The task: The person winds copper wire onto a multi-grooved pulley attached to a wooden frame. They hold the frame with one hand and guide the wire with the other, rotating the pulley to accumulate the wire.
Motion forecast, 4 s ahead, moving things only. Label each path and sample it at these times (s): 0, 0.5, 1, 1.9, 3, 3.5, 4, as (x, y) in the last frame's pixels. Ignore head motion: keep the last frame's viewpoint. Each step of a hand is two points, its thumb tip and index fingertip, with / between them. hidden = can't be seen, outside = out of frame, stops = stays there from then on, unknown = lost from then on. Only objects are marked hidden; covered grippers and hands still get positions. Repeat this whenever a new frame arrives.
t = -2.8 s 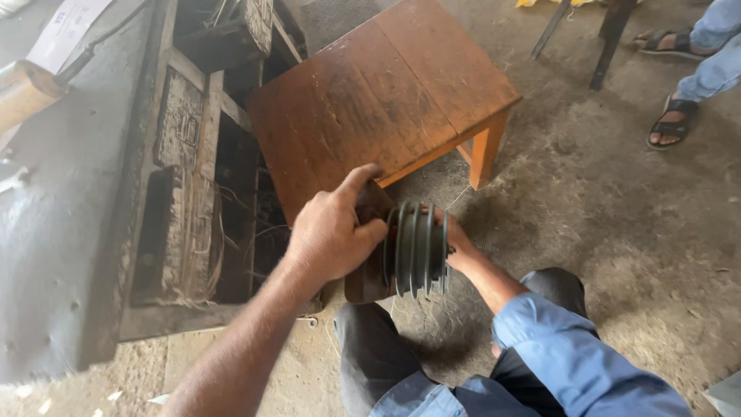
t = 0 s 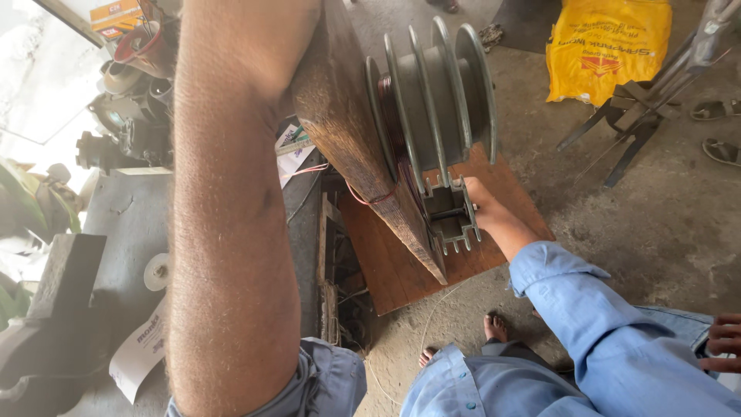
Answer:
wooden winding frame with grooved pulleys: hidden hidden (407, 160) hidden (410, 147) stops
copper wire: (391, 122) (401, 117) (404, 125) (395, 118) (410, 124) stops
right hand: (445, 201)/(445, 201) (450, 257)/(454, 263) (454, 250)/(463, 252) (443, 162)/(440, 165) (439, 33)/outside (451, 202)/(458, 206) (454, 248)/(470, 259)

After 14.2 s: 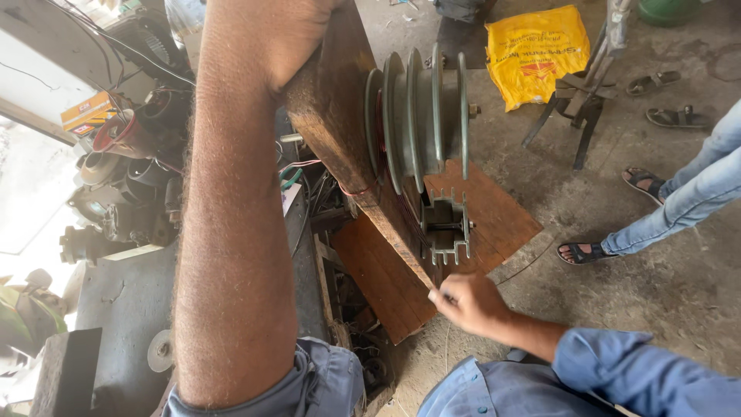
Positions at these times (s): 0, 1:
right hand: (438, 290)/(451, 301) (442, 272)/(445, 277)

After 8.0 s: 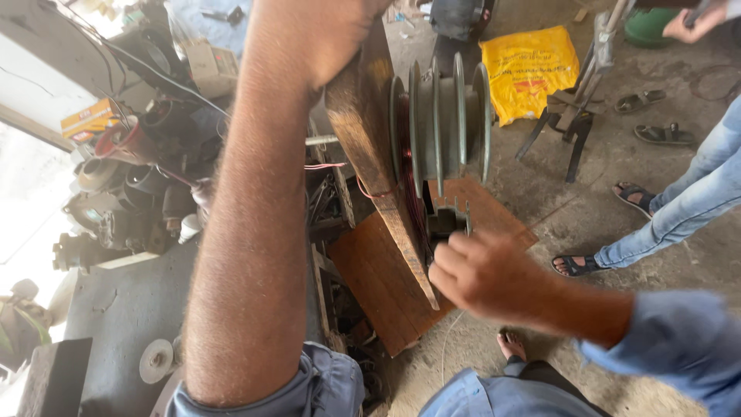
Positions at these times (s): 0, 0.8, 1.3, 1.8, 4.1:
copper wire: (406, 156) (401, 162) (392, 164) (389, 163) (397, 159)
right hand: (441, 270)/(449, 276) (451, 265)/(453, 268) (445, 221)/(449, 227) (433, 303)/(444, 304) (436, 301)/(446, 300)

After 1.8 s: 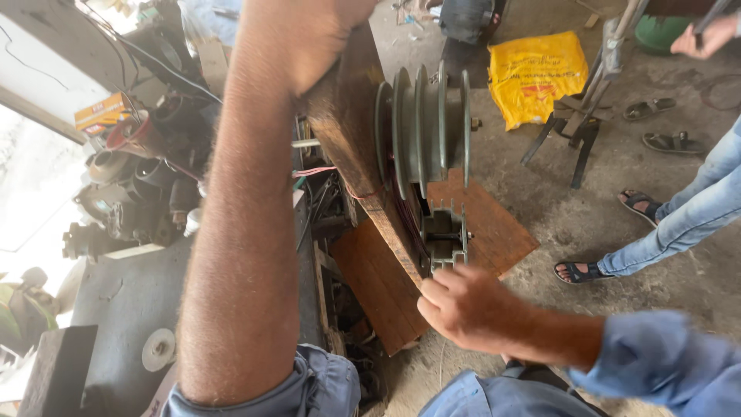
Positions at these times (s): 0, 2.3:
wooden winding frame with grooved pulleys: (391, 164) (403, 155)
left hand: (362, 2)/(349, 15) outside/(369, 9)

